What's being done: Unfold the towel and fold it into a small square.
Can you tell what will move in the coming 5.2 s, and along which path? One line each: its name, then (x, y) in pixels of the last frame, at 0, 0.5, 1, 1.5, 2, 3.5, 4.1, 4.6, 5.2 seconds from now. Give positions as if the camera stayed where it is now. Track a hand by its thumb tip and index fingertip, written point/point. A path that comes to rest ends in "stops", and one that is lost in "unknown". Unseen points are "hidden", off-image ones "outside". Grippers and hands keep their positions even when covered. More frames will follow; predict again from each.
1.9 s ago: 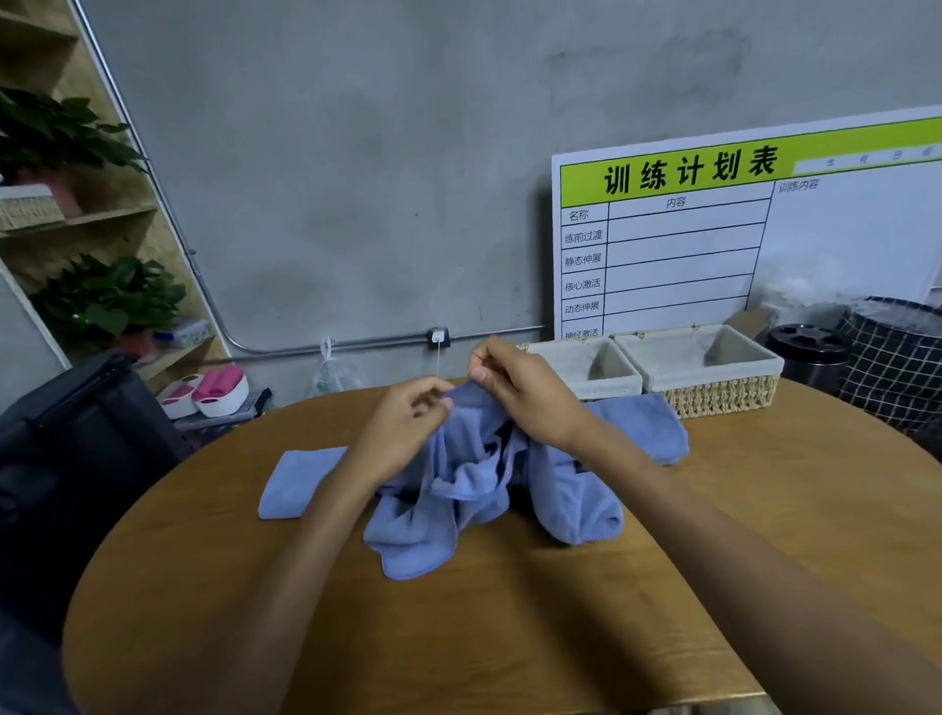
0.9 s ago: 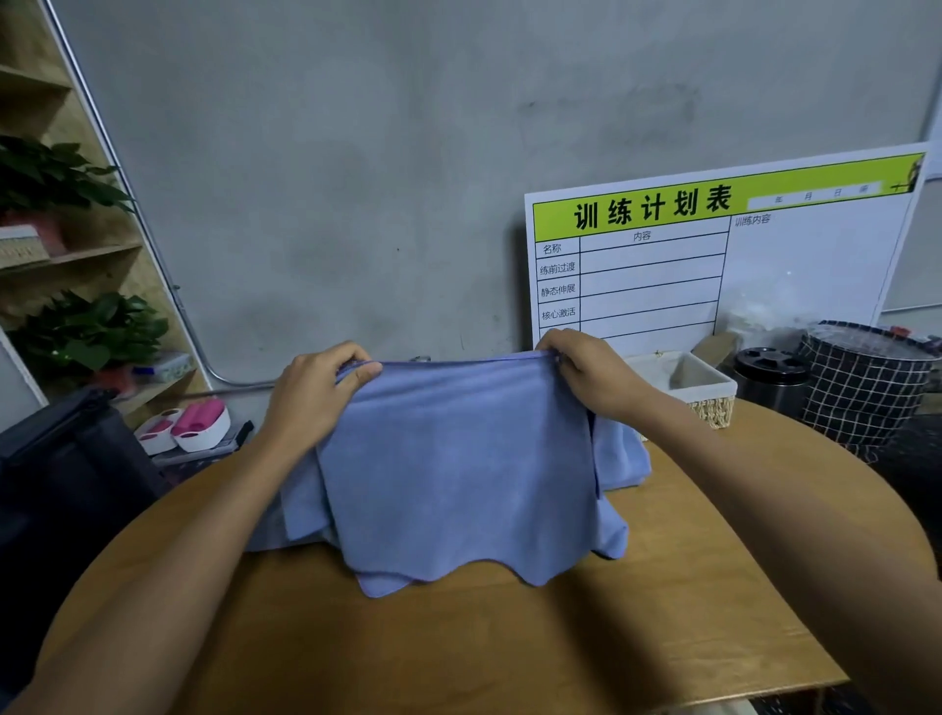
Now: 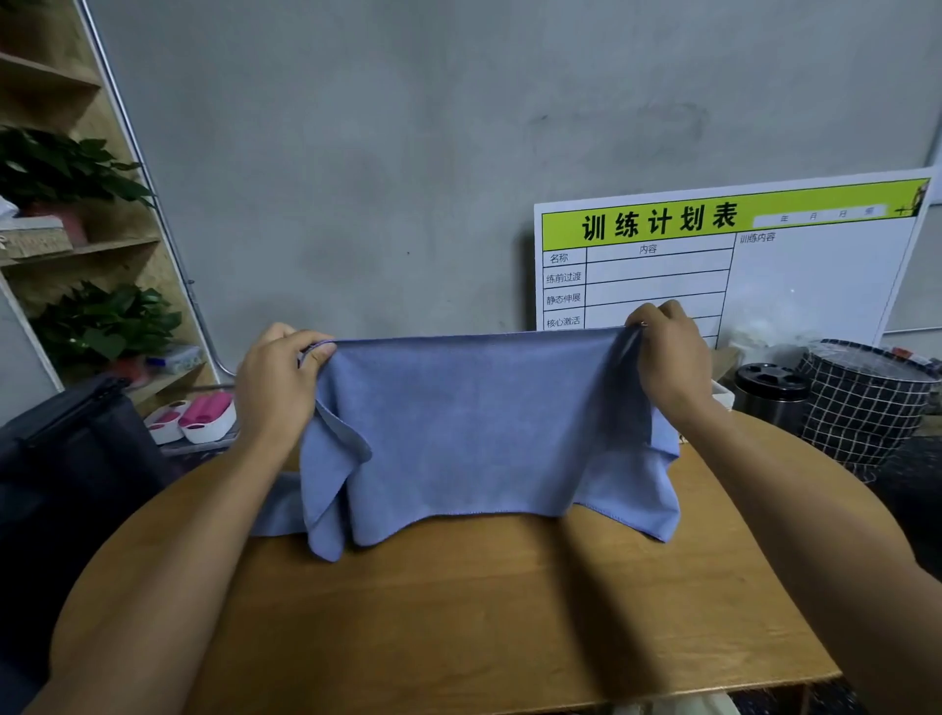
blue microfiber towel: (483, 427) (477, 394) (485, 607) (479, 618) (483, 614) (488, 612) stops
left hand: (322, 345)/(330, 344) (236, 309)/(251, 300) (381, 547)/(401, 543) (398, 548)/(399, 540) (405, 549)/(408, 535) (326, 565)/(307, 541) (433, 585)/(429, 550) (463, 621)/(465, 620) (417, 536)/(421, 527)
right hand: (664, 342)/(633, 326) (711, 297)/(683, 271) (607, 498)/(599, 491) (635, 519)/(619, 514) (672, 514)/(656, 514) (646, 531)/(641, 501) (555, 566)/(547, 533) (553, 596)/(543, 574) (569, 522)/(565, 524)

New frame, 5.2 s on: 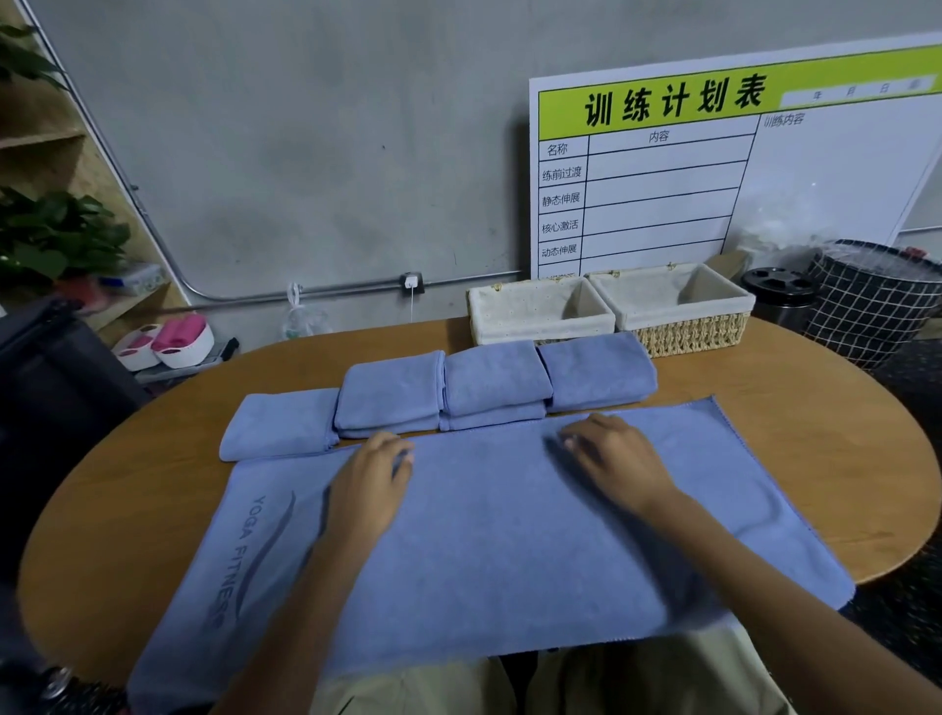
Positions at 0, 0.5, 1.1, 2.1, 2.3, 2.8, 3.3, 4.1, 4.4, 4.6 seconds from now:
blue microfiber towel: (486, 528) (485, 536) (494, 528) (473, 494) (470, 500) (471, 493) (491, 525) (493, 497) stops
left hand: (406, 458)/(411, 449) (389, 453)/(385, 455) (375, 434)/(374, 436) (329, 487)/(325, 486) (315, 523)/(316, 527) (320, 525)/(323, 524) (315, 554)/(280, 557) (309, 528)/(299, 534) (270, 530)/(246, 554) (337, 490)/(328, 496)
right hand: (572, 439)/(568, 441) (579, 429)/(577, 421) (592, 431)/(595, 424) (623, 440)/(628, 437) (628, 499)/(633, 492) (632, 480)/(635, 468) (688, 474)/(715, 484) (701, 456)/(708, 470) (679, 443)/(705, 472) (580, 460)/(576, 451)

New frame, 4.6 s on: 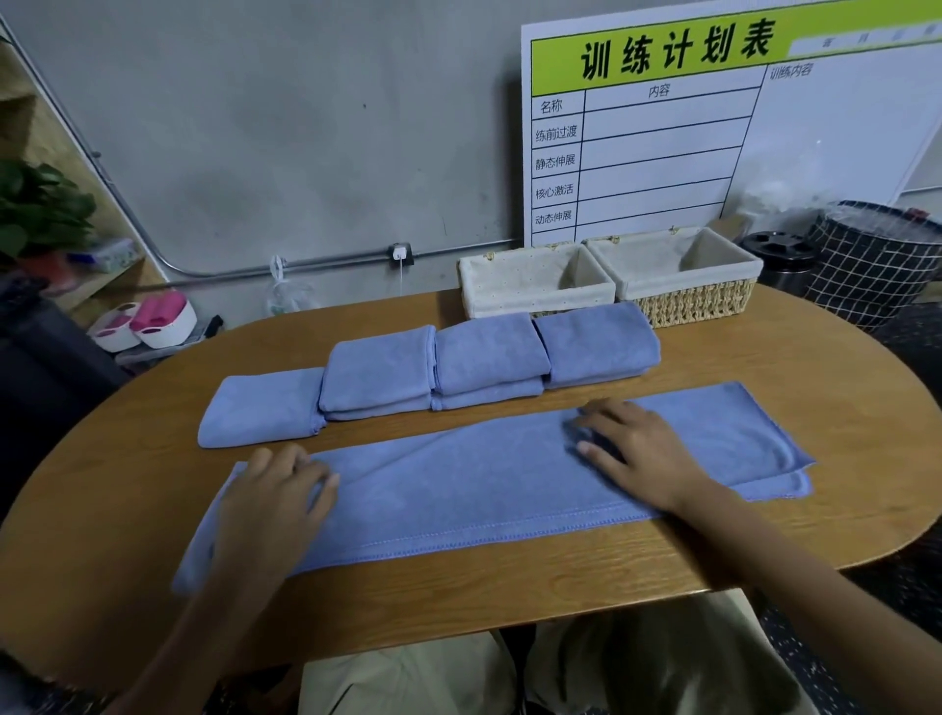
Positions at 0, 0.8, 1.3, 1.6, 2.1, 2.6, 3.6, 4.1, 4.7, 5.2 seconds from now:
blue microfiber towel: (493, 481) (510, 478) (518, 475) (518, 476) (517, 475) (518, 475) (513, 475) stops
left hand: (324, 477)/(315, 483) (250, 452)/(255, 442) (267, 454)/(266, 460) (227, 442)/(228, 459) (245, 453)/(245, 459) (238, 455)/(247, 458) (256, 508)/(235, 459) (227, 531)/(226, 486) (216, 484)/(222, 460) (256, 445)/(247, 452)
right hand: (580, 440)/(576, 429) (599, 442)/(588, 409) (600, 441)/(591, 411) (599, 442)/(590, 411) (599, 442)/(590, 411) (601, 441)/(591, 411) (553, 470)/(543, 449) (492, 513)/(493, 504) (499, 487)/(487, 464) (499, 493)/(487, 470)

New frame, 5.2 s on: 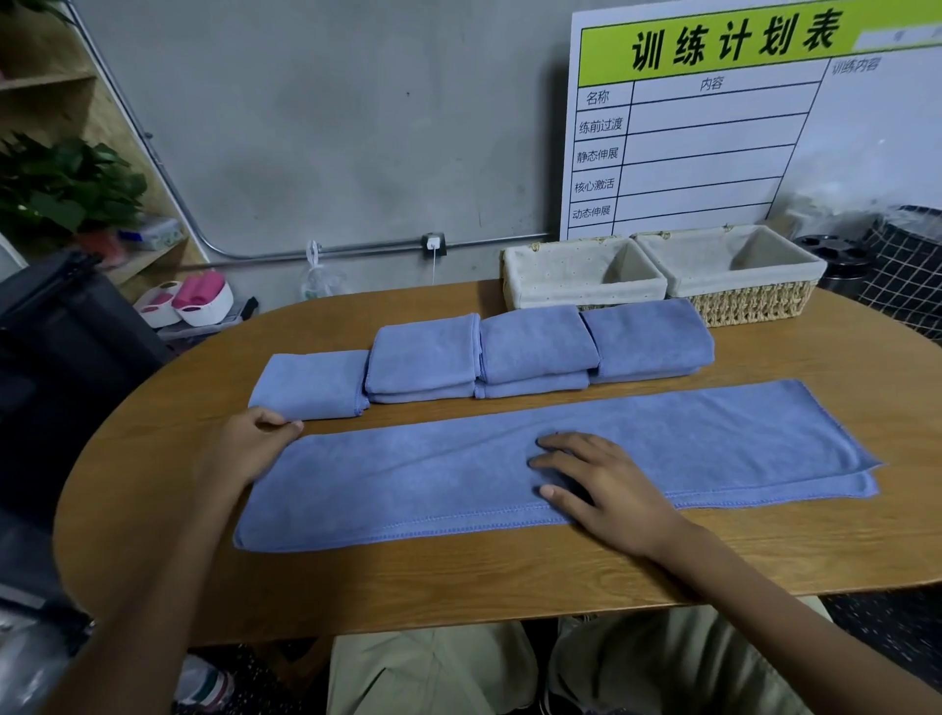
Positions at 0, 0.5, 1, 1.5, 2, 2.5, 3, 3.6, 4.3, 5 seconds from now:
left hand: (302, 422)/(293, 428) (279, 422)/(273, 422) (271, 472)/(270, 453) (257, 469)/(263, 467) (245, 475)/(253, 464) (340, 471)/(347, 465) (563, 504)/(552, 498) (557, 491)/(544, 502) (594, 512)/(554, 518) (597, 515)/(548, 509)
right hand: (545, 484)/(531, 460) (545, 486)/(530, 460) (540, 506)/(538, 488) (538, 495)/(546, 496) (543, 491)/(551, 494) (545, 499)/(548, 494) (649, 497)/(646, 489) (668, 470)/(669, 474) (724, 481)/(724, 485) (855, 476)/(846, 474)

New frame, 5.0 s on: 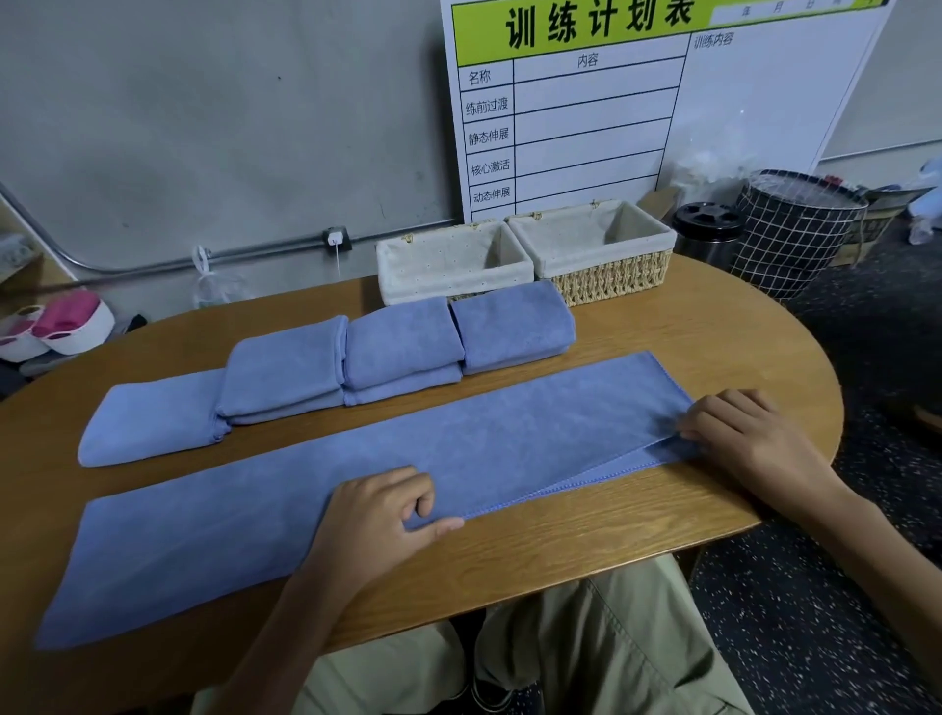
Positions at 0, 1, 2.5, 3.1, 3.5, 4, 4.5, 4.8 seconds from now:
left hand: (458, 513)/(410, 514) (480, 450)/(465, 407) (194, 511)/(183, 466) (691, 468)/(669, 439) (686, 452)/(673, 434) (573, 381)/(575, 403) (533, 387)/(524, 404) (434, 406)/(410, 451)
right hand: (693, 435)/(688, 434) (543, 422)/(537, 384) (612, 380)/(616, 358) (625, 360)/(633, 352) (632, 356)/(631, 351) (616, 310)/(603, 302) (526, 324)/(514, 310) (423, 330)/(425, 329)

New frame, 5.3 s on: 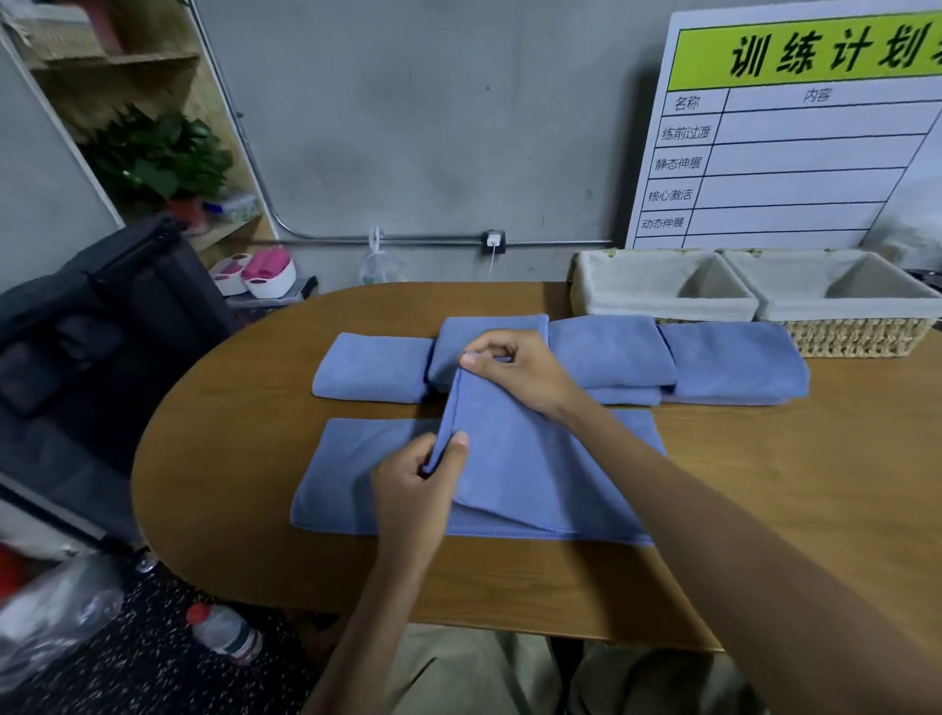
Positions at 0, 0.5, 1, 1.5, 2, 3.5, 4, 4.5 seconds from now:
blue microfiber towel: (508, 475) (455, 475) (457, 481) (450, 477) (485, 482) (468, 469) (472, 476) (500, 472)
left hand: (463, 435)/(429, 483) (319, 466)/(304, 491) (374, 466)/(395, 434) (397, 469)/(371, 429) (675, 556)/(633, 539) (463, 489)/(465, 481) (456, 509)/(465, 492) (592, 591)/(533, 553)
right hand: (466, 361)/(466, 368) (337, 391)/(339, 384) (556, 412)/(555, 410) (562, 430)/(567, 423) (593, 439)/(603, 428) (489, 402)/(485, 390) (521, 416)/(517, 405) (556, 437)/(555, 425)

